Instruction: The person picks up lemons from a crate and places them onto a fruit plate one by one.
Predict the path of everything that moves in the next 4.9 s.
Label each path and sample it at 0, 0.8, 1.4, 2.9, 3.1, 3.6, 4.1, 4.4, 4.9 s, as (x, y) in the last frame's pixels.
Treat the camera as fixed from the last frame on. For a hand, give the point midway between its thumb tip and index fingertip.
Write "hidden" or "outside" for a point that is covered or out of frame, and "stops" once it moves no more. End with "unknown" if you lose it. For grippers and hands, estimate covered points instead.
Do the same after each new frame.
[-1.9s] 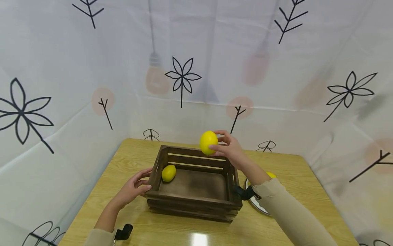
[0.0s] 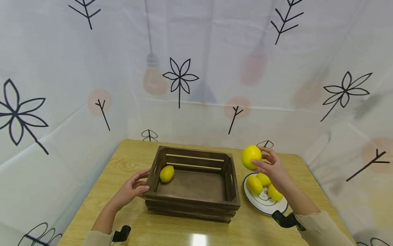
yellow lemon: (251, 157) (260, 168) (265, 176) (261, 198) stops
right hand: (260, 154) (269, 166) (274, 173) (271, 197) (271, 198) (278, 197) (279, 185) (278, 178) (271, 170)

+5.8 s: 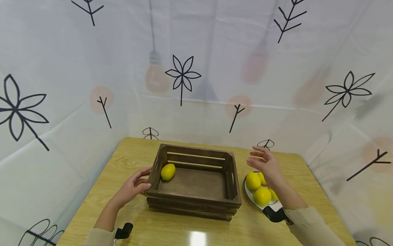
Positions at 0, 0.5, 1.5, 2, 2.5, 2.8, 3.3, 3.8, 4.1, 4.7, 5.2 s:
right hand: (255, 154) (245, 147) (220, 141) (208, 141) (197, 144) (191, 148) (181, 157) (177, 166) (176, 169) (177, 176) (177, 176)

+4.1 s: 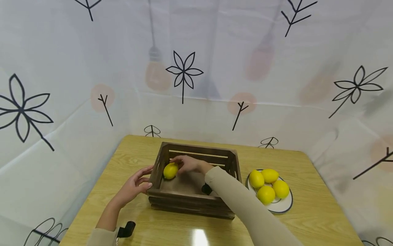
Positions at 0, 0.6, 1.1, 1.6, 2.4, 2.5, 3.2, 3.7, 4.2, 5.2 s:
yellow lemon: (171, 171) (174, 177) (174, 176) (175, 181) (169, 168) (170, 167) (173, 156) (187, 149) (205, 147) (231, 150)
right hand: (178, 169) (180, 176) (180, 176) (179, 180) (175, 167) (175, 166) (180, 155) (194, 147) (212, 146) (238, 150)

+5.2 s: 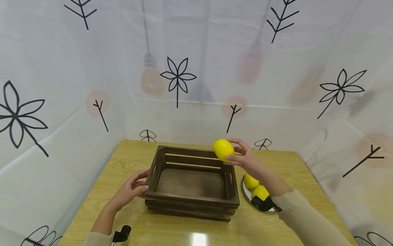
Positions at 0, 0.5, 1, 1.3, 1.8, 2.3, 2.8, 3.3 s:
yellow lemon: (224, 150) (238, 154) (251, 159) (258, 162) (266, 168) (270, 175) (274, 186) (276, 195)
right hand: (231, 150) (246, 153) (259, 158) (265, 161) (273, 167) (278, 174) (281, 185) (285, 194)

